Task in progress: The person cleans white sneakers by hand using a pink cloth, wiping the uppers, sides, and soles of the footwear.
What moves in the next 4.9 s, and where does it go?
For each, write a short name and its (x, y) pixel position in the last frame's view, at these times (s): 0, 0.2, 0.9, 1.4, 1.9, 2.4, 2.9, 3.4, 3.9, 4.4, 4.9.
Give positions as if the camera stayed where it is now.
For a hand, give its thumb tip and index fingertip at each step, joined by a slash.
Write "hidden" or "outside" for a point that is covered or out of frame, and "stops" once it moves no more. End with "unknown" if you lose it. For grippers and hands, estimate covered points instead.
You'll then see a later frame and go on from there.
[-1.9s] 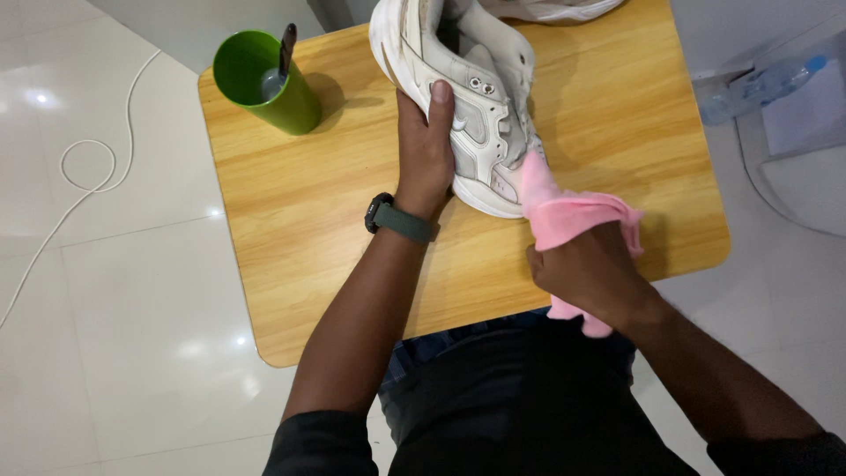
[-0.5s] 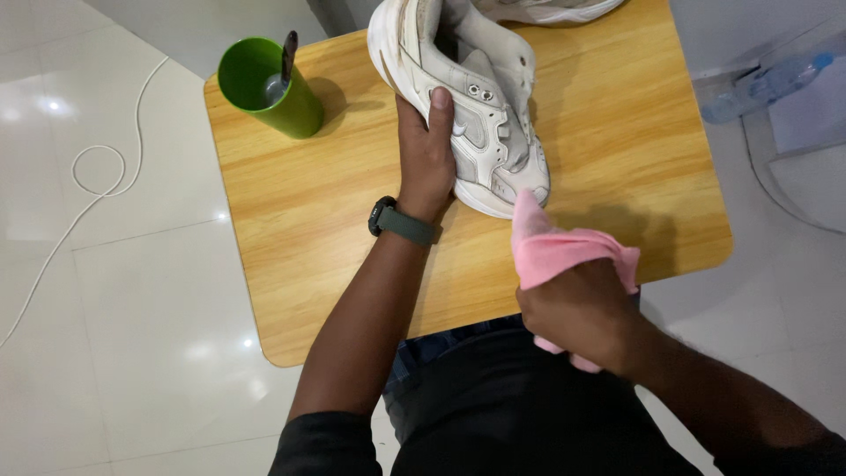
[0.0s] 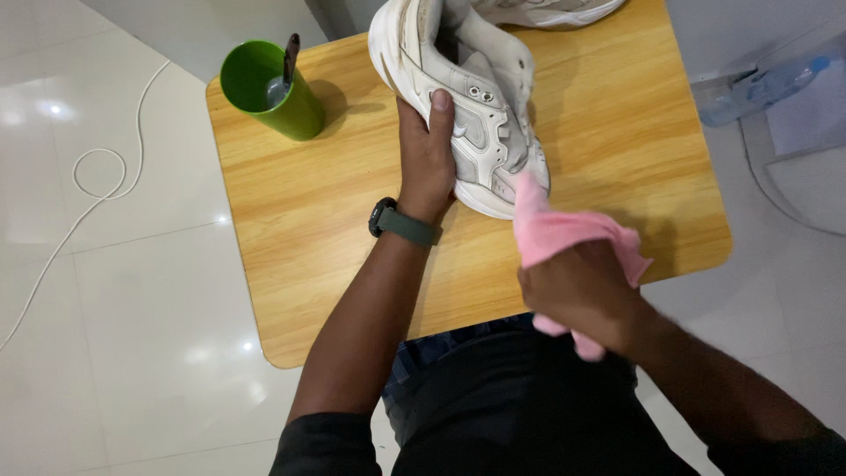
pink cloth: (566, 231) (559, 232) (590, 229) (562, 230) (548, 229) (565, 235) (583, 234) (592, 236) (577, 238) (561, 235) (582, 223)
right hand: (599, 205)/(573, 243) (587, 175)/(551, 237) (580, 265)/(557, 226) (567, 224)/(541, 223) (498, 246)/(501, 284) (500, 258)/(478, 174) (574, 276)/(526, 190) (566, 279)/(534, 188) (549, 280)/(529, 225) (542, 268)/(530, 236) (551, 264)/(550, 250)

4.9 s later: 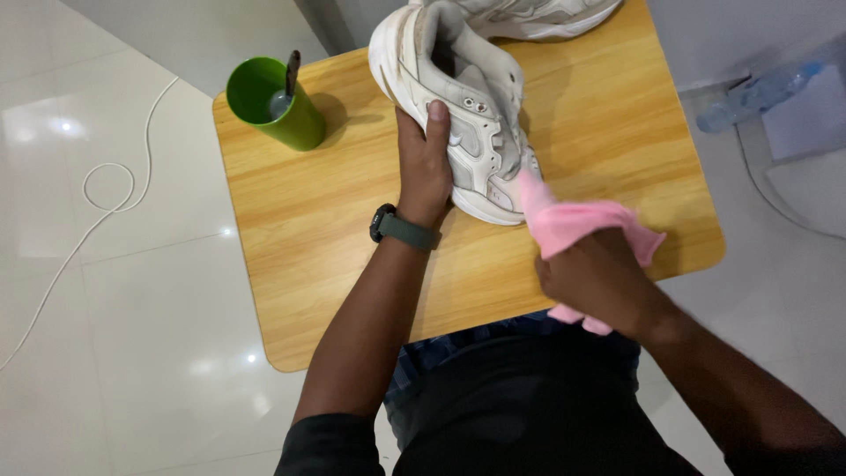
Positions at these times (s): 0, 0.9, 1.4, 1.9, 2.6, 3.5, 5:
white sneaker: (463, 110) (459, 107) (461, 110) (460, 109) (455, 93) (455, 86) (463, 94)
pink cloth: (576, 222) (576, 228) (571, 244) (573, 222) (536, 147) (533, 141) (533, 171)
left hand: (434, 102)/(404, 68) (432, 101)/(401, 66) (432, 101)/(401, 66) (432, 100)/(402, 65) (442, 96)/(414, 68) (444, 95)/(417, 70) (405, 90)/(415, 71)
right hand: (547, 263)/(546, 250) (552, 272)/(569, 264) (558, 281)/(571, 271) (553, 268)/(562, 256) (519, 207)/(524, 191) (519, 208)/(516, 187) (522, 233)/(507, 203)

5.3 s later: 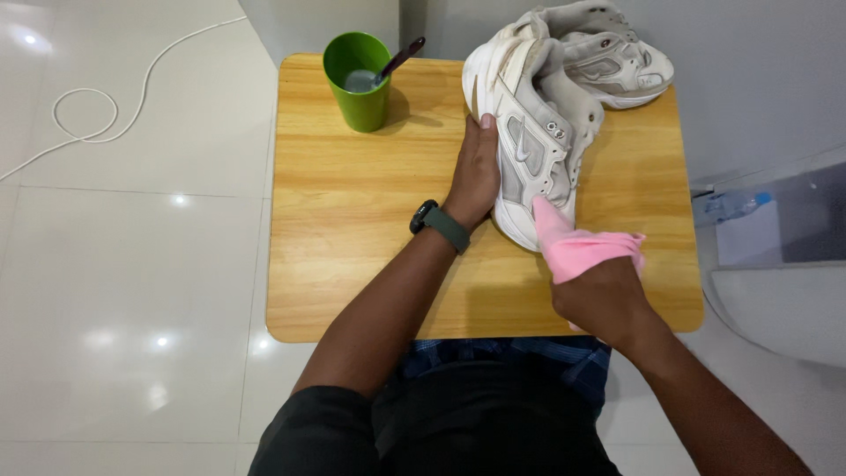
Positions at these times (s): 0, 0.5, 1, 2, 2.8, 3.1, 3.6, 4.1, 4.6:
pink cloth: (584, 249) (561, 182) (558, 205) (555, 217) (559, 216) (611, 258) (617, 261) (579, 180) (601, 212)
left hand: (488, 105)/(486, 97) (489, 106)/(488, 99) (494, 105)/(486, 101) (497, 92)/(479, 99) (490, 105)/(496, 101) (494, 92)/(477, 99) (527, 115)/(488, 98) (516, 96)/(482, 98) (517, 107)/(485, 94)
right hand: (555, 295)/(544, 260) (542, 246)/(531, 209) (535, 260)/(522, 221) (525, 272)/(510, 224) (543, 270)/(526, 214) (590, 247)/(594, 176) (580, 243)/(598, 181) (555, 210)/(549, 184) (595, 218)/(580, 207)

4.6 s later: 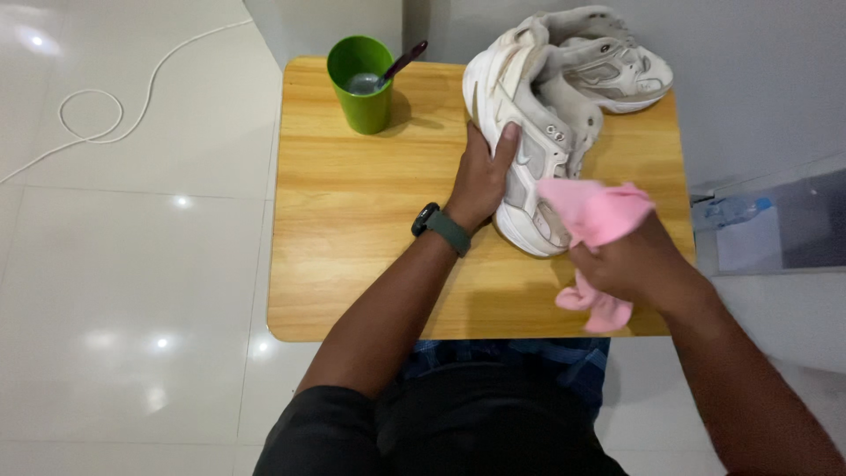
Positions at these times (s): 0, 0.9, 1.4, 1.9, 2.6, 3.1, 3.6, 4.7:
white sneaker: (533, 135) (541, 148) (530, 161) (539, 161) (533, 172) (533, 172) (533, 172) (557, 175)
pink cloth: (599, 218) (594, 255) (599, 260) (648, 193) (641, 174) (646, 173) (652, 169) (646, 228)
left hand: (517, 114)/(487, 100) (501, 132)/(501, 105) (485, 121)/(485, 112) (461, 116)/(461, 118) (585, 308)/(580, 295) (575, 285)/(563, 278) (557, 189)/(545, 148) (505, 130)/(483, 102)
right hand: (593, 224)/(578, 213) (535, 231)/(552, 200) (541, 231)/(547, 206) (616, 165)/(622, 146) (658, 120)/(654, 110) (668, 121)/(658, 112) (668, 108)/(671, 101) (639, 178)/(639, 161)

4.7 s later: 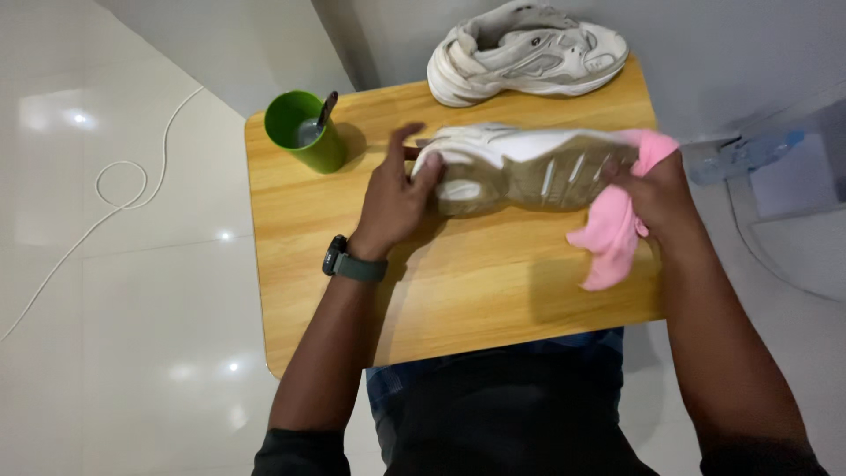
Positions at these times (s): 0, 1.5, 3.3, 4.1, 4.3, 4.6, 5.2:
pink cloth: (619, 212) (563, 205) (599, 159) (575, 145) (611, 127) (597, 107) (681, 112)
left hand: (437, 152)/(421, 123) (482, 210)/(458, 140) (485, 208)/(471, 147) (479, 207)/(461, 142) stops
right hand: (599, 163)/(601, 143) (538, 233)/(548, 222) (605, 148)/(557, 173) (548, 169)/(558, 140) (592, 151)/(603, 121) (598, 149)/(633, 119) (692, 122)/(702, 94)

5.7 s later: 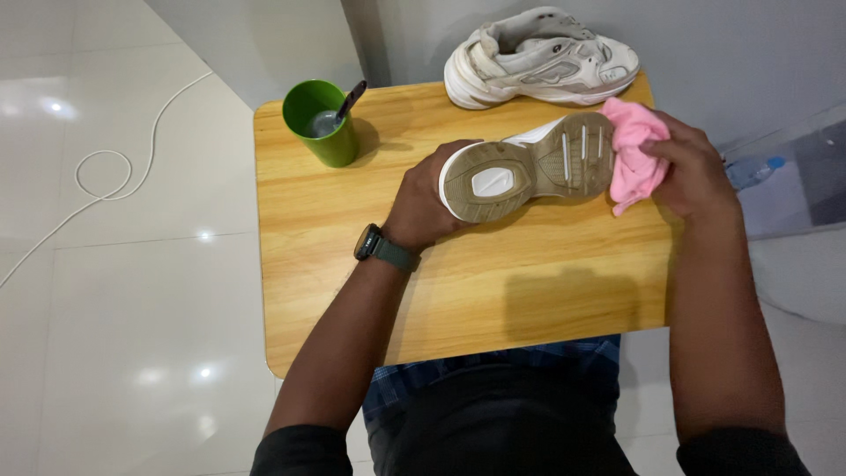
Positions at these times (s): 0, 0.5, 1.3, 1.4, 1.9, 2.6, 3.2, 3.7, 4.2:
pink cloth: (636, 151) (624, 148) (576, 132) (625, 118) (610, 119) (606, 128) (599, 126) (578, 141) (575, 139)
right hand: (644, 147)/(632, 106) (603, 135)/(630, 118) (563, 163)/(563, 144) (591, 144)/(598, 125) (596, 137)/(595, 121) (576, 131)/(582, 122) (587, 147)/(582, 129) (562, 159)/(554, 139) (549, 164)/(532, 147)

